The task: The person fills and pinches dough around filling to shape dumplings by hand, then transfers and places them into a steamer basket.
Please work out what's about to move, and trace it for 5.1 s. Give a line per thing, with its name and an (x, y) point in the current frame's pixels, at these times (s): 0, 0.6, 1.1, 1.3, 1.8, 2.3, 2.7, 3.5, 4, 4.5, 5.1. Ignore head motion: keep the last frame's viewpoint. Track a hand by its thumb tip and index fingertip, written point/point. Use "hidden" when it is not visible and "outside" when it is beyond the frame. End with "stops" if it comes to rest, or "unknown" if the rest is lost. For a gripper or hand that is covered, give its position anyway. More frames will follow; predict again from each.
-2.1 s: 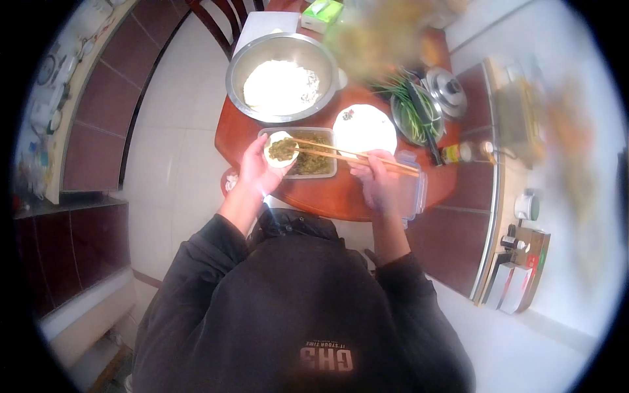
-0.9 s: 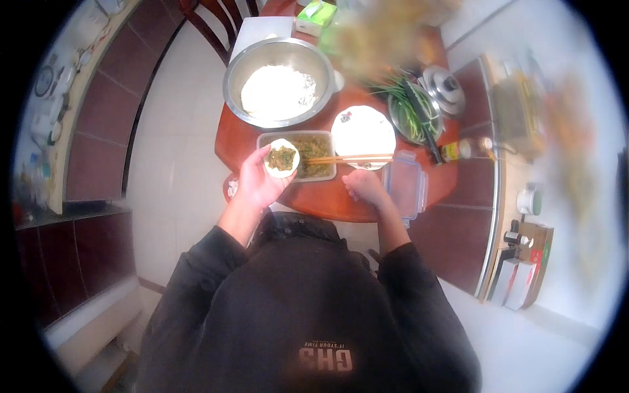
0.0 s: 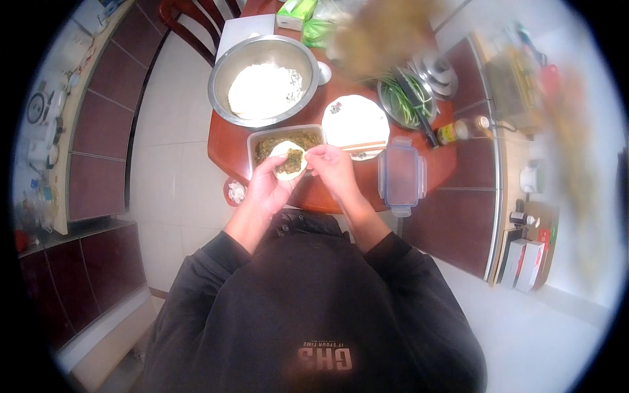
left hand: (284, 157)/(291, 146) (286, 159)/(292, 148) (287, 161)/(294, 150) (291, 164)/(293, 152) (295, 169)/(293, 158) (296, 170)/(291, 155) (297, 172)/(293, 160) (288, 162)/(290, 156) (290, 163)/(290, 161) (285, 162)/(286, 159) (282, 161)/(284, 156)
right hand: (306, 155)/(305, 155) (305, 157)/(304, 156) (306, 159)/(304, 159) (309, 161)/(309, 161) (302, 170)/(299, 163) (305, 167)/(306, 165) (303, 167)/(302, 159) (304, 163)/(303, 158) (300, 164)/(299, 159) (302, 166)/(303, 163) (307, 156)/(307, 153)

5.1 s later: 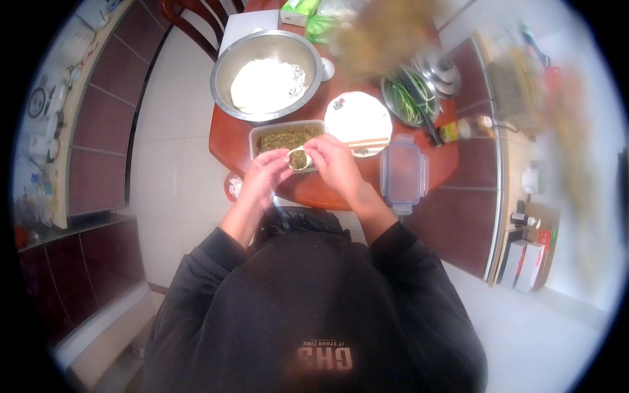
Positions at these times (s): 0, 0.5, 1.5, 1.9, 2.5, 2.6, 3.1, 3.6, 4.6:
left hand: (284, 156)/(286, 151) (281, 154)/(282, 149) (288, 158)/(286, 150) (284, 155)/(286, 145) (296, 151)/(300, 145) (296, 150)/(299, 145) (298, 158)/(295, 149) (303, 159)/(304, 153) (302, 157)/(302, 155)

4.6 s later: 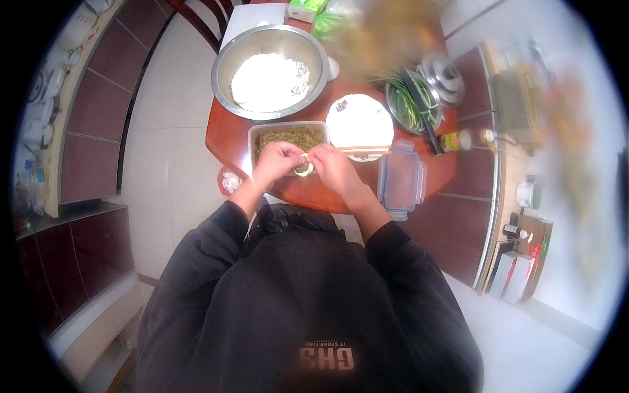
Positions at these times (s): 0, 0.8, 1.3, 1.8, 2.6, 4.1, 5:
filled dough dumpling: (304, 165) (303, 166) (304, 167) (303, 165) (304, 147) stops
left hand: (302, 159)/(302, 156) (298, 159)/(297, 158) (299, 161)/(295, 159) (289, 156)/(278, 154) (294, 145)/(299, 138) (299, 150)/(299, 144) (299, 151)/(293, 143)
right hand: (313, 160)/(312, 156) (312, 160)/(311, 157) (310, 160)/(306, 154) (312, 159)/(309, 156) (314, 145)/(312, 143) stops

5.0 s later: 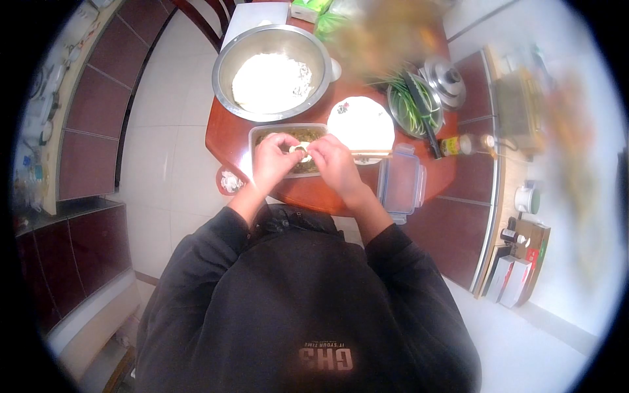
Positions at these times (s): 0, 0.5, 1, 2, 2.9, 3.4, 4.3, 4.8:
filled dough dumpling: (302, 151) (300, 152) (300, 146) (290, 138) (282, 131) (281, 150) (280, 146) (271, 139)
left hand: (300, 154)/(294, 145) (297, 151)/(295, 148) (292, 147)/(290, 142) (290, 136)/(281, 117) (261, 111)/(289, 104) (268, 109)/(305, 127) (272, 95)/(307, 123) (243, 116)/(279, 107)
right hand: (313, 152)/(312, 149) (306, 153)/(305, 147) (310, 150)/(307, 145) (300, 142)/(288, 128) (292, 132)/(290, 126) (296, 166)/(290, 157) (293, 148)/(288, 142) (286, 141)/(283, 135)

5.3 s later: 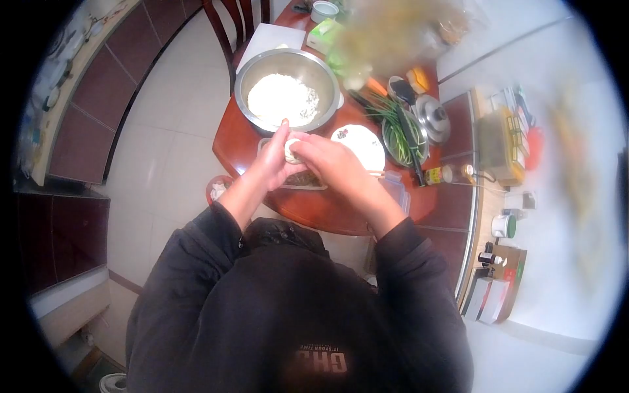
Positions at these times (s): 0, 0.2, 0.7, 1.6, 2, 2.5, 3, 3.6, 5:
filled dough dumpling: (292, 150) (295, 151) (294, 139) (287, 159) (286, 161) (288, 149) (287, 159) (273, 160) (183, 134)
left hand: (285, 122)/(310, 134) (289, 120)/(313, 137) (271, 113)/(307, 115) (285, 116)/(311, 143) (298, 112)/(316, 142) (276, 120)/(306, 130) (280, 132)/(304, 143) (255, 140)/(277, 146) (164, 121)/(188, 120)
right hand: (306, 159)/(298, 151) (309, 159)/(301, 151) (306, 140)/(305, 133) (299, 164)/(291, 155) (301, 164)/(296, 159) (299, 148)/(297, 143) (298, 158)/(297, 153) (300, 165)/(301, 164) (193, 142)/(190, 112)

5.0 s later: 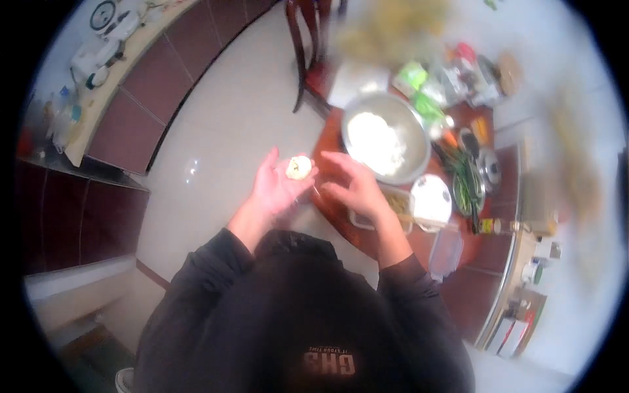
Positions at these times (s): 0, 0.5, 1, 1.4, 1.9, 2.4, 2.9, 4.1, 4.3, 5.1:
filled dough dumpling: (299, 168) (133, 128) (128, 75) (133, 42) (132, 16) (133, 9) outside (112, 24) (112, 25) (115, 11)
white perforated steamer basket: hidden (107, 52) (107, 52) (107, 52) (107, 52) (104, 40) (116, 21) stops
left hand: (275, 149)/(305, 155) (128, 118)/(153, 111) (122, 74)/(138, 66) (125, 57)/(128, 54) (108, 54)/(108, 56) (103, 40)/(106, 43) (114, 18)/(115, 24) (121, 41)/(122, 45) (123, 39)/(123, 43) (132, 30)/(134, 30)
right hand: (328, 187)/(326, 155) (143, 140)/(131, 119) (135, 81)/(127, 76) (139, 46)/(132, 45) (137, 19)/(133, 19) (137, 10)/(130, 14) (141, 2)/(134, 3) (114, 25)/(109, 26) (114, 26)/(109, 27) outside

